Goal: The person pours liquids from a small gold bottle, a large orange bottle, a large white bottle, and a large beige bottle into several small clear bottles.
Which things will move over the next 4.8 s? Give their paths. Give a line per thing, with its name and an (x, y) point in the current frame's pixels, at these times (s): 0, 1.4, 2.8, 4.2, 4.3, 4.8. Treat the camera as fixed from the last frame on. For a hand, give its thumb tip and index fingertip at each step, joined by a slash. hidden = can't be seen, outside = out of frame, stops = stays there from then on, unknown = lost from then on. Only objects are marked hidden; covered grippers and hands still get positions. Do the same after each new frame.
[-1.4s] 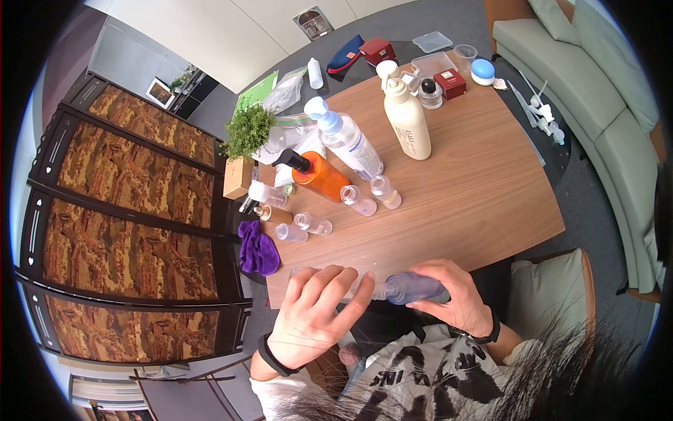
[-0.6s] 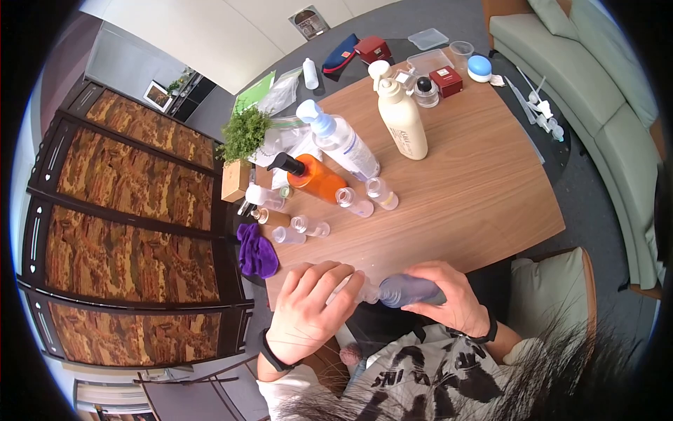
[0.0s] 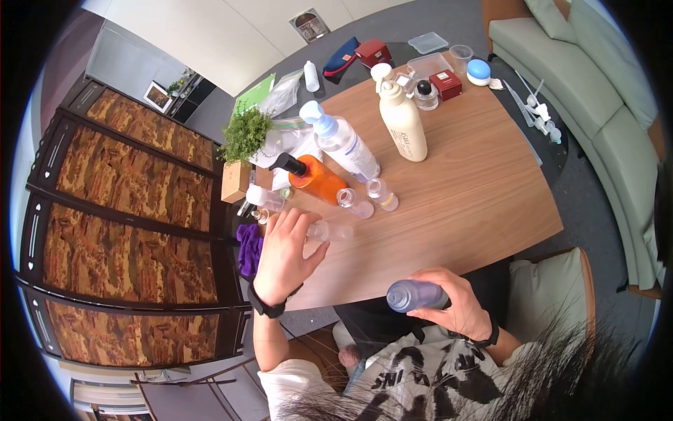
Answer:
translucent blue bottle: (416, 296) (435, 295) (423, 292) stops
small clear bottle with blue label: (355, 204) (359, 222) (370, 289) stops
left hand: (322, 244)/(317, 221) (349, 235)/(350, 205) (372, 302)/(373, 282) (356, 302)/(381, 289) (356, 306)/(381, 290) (356, 309)/(383, 290)
right hand: (409, 315)/(416, 279) (427, 314)/(436, 277) (415, 310)/(424, 276) stops

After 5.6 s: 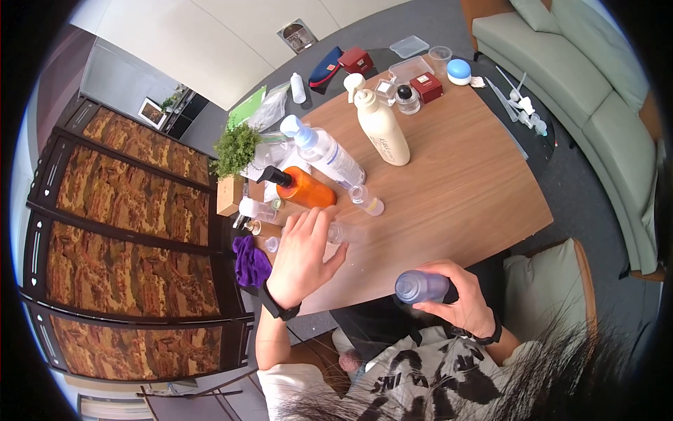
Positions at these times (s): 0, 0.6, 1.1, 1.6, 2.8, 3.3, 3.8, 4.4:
translucent blue bottle: (423, 287) (433, 284) (440, 294) (450, 284) (435, 282) stops
small clear bottle with yellow label: (366, 200) (366, 200) (371, 203) (400, 257) (384, 280) (380, 279) stops
left hand: (342, 245)/(337, 214) (345, 227)/(335, 190) (366, 208)/(364, 169) (410, 270)/(401, 238) (380, 292)/(387, 269) (373, 290)/(391, 271) (371, 290)/(395, 274) (376, 300)/(405, 277)
right hand: (415, 307)/(422, 270) (424, 305)/(434, 267) (431, 314)/(443, 274) (440, 307)/(454, 266) (428, 301)/(438, 266) stops

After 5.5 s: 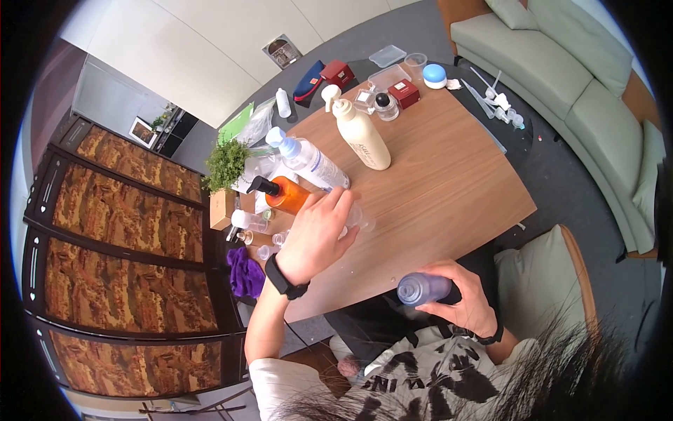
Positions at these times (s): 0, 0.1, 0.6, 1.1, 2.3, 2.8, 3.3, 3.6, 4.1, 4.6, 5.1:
translucent blue bottle: (424, 288) (424, 289) (423, 286) (346, 293) (274, 219) stops
large orange bottle: (289, 196) (289, 196) (289, 196) (289, 196) (289, 196) (292, 200) (195, 201) (361, 312) (384, 325) (377, 309) (366, 311)
black pump dispenser: (264, 186) (264, 186) (264, 186) (264, 186) (264, 186) (263, 186) (145, 195) (336, 314) (380, 329) (420, 263) (541, 138)
left hand: (353, 228)/(355, 198) (351, 222)/(354, 193) (367, 262)/(362, 216) (338, 311)/(328, 273) (271, 226)/(262, 204) (288, 212)/(277, 180) (194, 217)/(177, 178) (365, 346)/(344, 279) (393, 354)/(395, 304) (378, 340)/(374, 284) (376, 341)/(364, 289)
right hand: (417, 307)/(425, 271) (418, 309)/(425, 273) (416, 309)/(422, 270) (378, 320)/(379, 259) (441, 281)/(447, 247) (440, 282)/(446, 251) (416, 298)/(419, 264) (359, 343)/(362, 291) (389, 346)/(375, 318) (428, 287)/(435, 231) (533, 142)/(543, 127)

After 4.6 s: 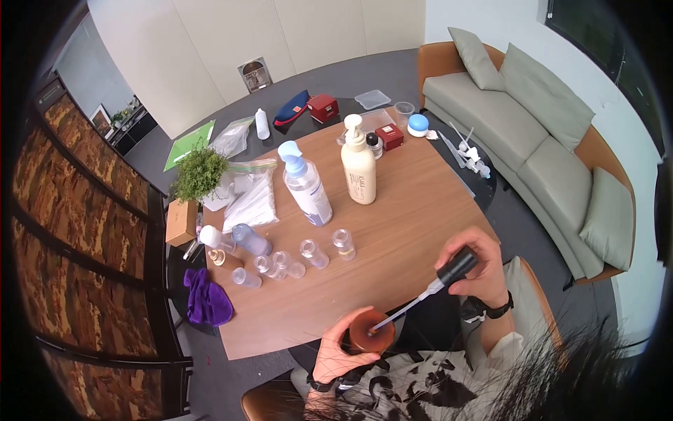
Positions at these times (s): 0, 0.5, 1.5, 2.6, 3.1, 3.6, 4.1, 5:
small clear bottle with yellow label: (344, 244) (344, 244) (344, 244) (344, 244) (344, 244) (344, 244) (362, 280) (364, 303)
large orange bottle: (372, 332) (360, 336) (380, 339) (413, 293) (406, 295) (327, 332) (309, 332) (377, 340)
black pump dispenser: (454, 269) (519, 183) hidden hidden hidden hidden hidden hidden
left hand: (384, 359)/(366, 309) (377, 362)/(357, 314) (401, 359)/(375, 318) (388, 319)/(345, 277) (408, 319)/(375, 275) (361, 345)/(303, 315) (338, 343)/(289, 316) (397, 365)/(377, 313)
right hand: (443, 297)/(450, 249) (510, 186)/(518, 175) (431, 305)/(421, 270) (406, 325)/(405, 275) (407, 325)/(408, 275) (358, 264)/(361, 228) (361, 297)/(356, 268) (380, 315)/(372, 289)

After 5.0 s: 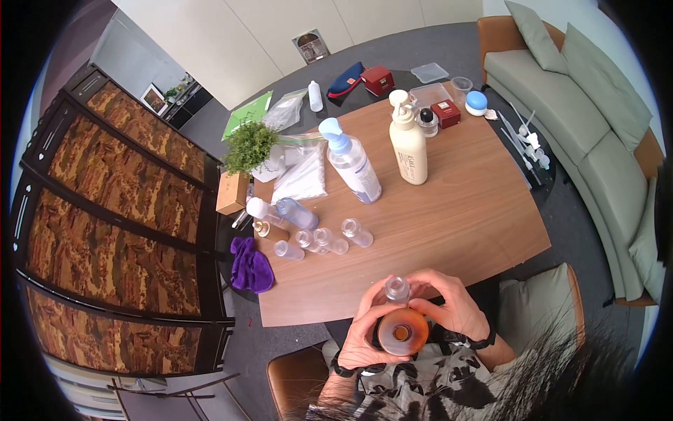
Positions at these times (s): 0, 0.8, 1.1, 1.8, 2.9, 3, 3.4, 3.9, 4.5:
small clear bottle with yellow label: (397, 290) (375, 289) (351, 293) (347, 293) (332, 299) (332, 299) stops
large orange bottle: (402, 332) (406, 316) (405, 313) (387, 282) (368, 274) stops
left hand: (414, 361)/(406, 305) (377, 330)/(380, 301) (356, 305)/(340, 273) (360, 305)/(350, 274) (353, 306)/(336, 280) (353, 305)/(336, 281) (354, 306)/(338, 283) (357, 308)/(341, 283) (358, 307)/(343, 282)
right hand: (409, 307)/(406, 279) (400, 352)/(394, 293) (399, 349)/(404, 285) (398, 308)/(383, 261) (393, 290)/(352, 256) (394, 289)/(351, 256) (399, 282)/(351, 259) (403, 281)/(350, 263) (399, 285)/(354, 261)

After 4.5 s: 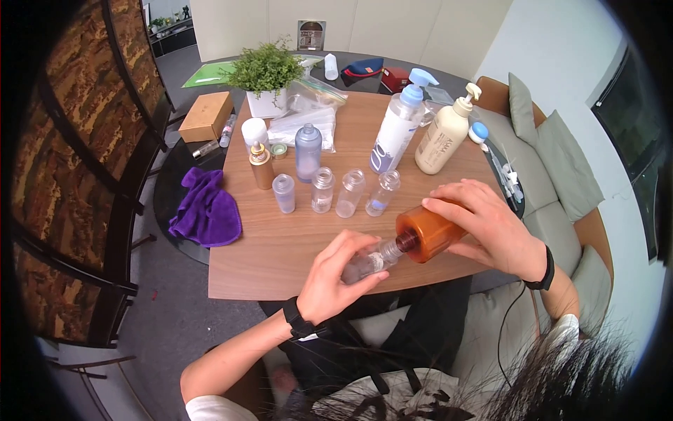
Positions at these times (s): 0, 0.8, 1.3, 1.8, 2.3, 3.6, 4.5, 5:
small clear bottle with blue label: (383, 194) (383, 194) (383, 194) (390, 202) (404, 293) (379, 276) stops
small clear bottle with yellow label: (371, 261) (260, 223) (267, 223) stops
large orange bottle: (431, 230) (459, 253) (488, 264) (497, 278) (465, 280) (448, 248) (448, 246) (438, 256)
left hand: (384, 276)/(377, 241) (268, 234)/(251, 206) (369, 217)/(397, 160) (385, 201)/(410, 178) (409, 304)/(408, 256) (400, 292)/(387, 262) (400, 290)/(386, 264) (397, 292)/(388, 258)
right hand: (452, 247)/(429, 204) (452, 287)/(458, 227) (476, 299)/(492, 238) (484, 313)/(502, 255) (467, 310)/(475, 249) (463, 268)/(447, 227) (468, 257)/(440, 231) (449, 276)/(438, 230)

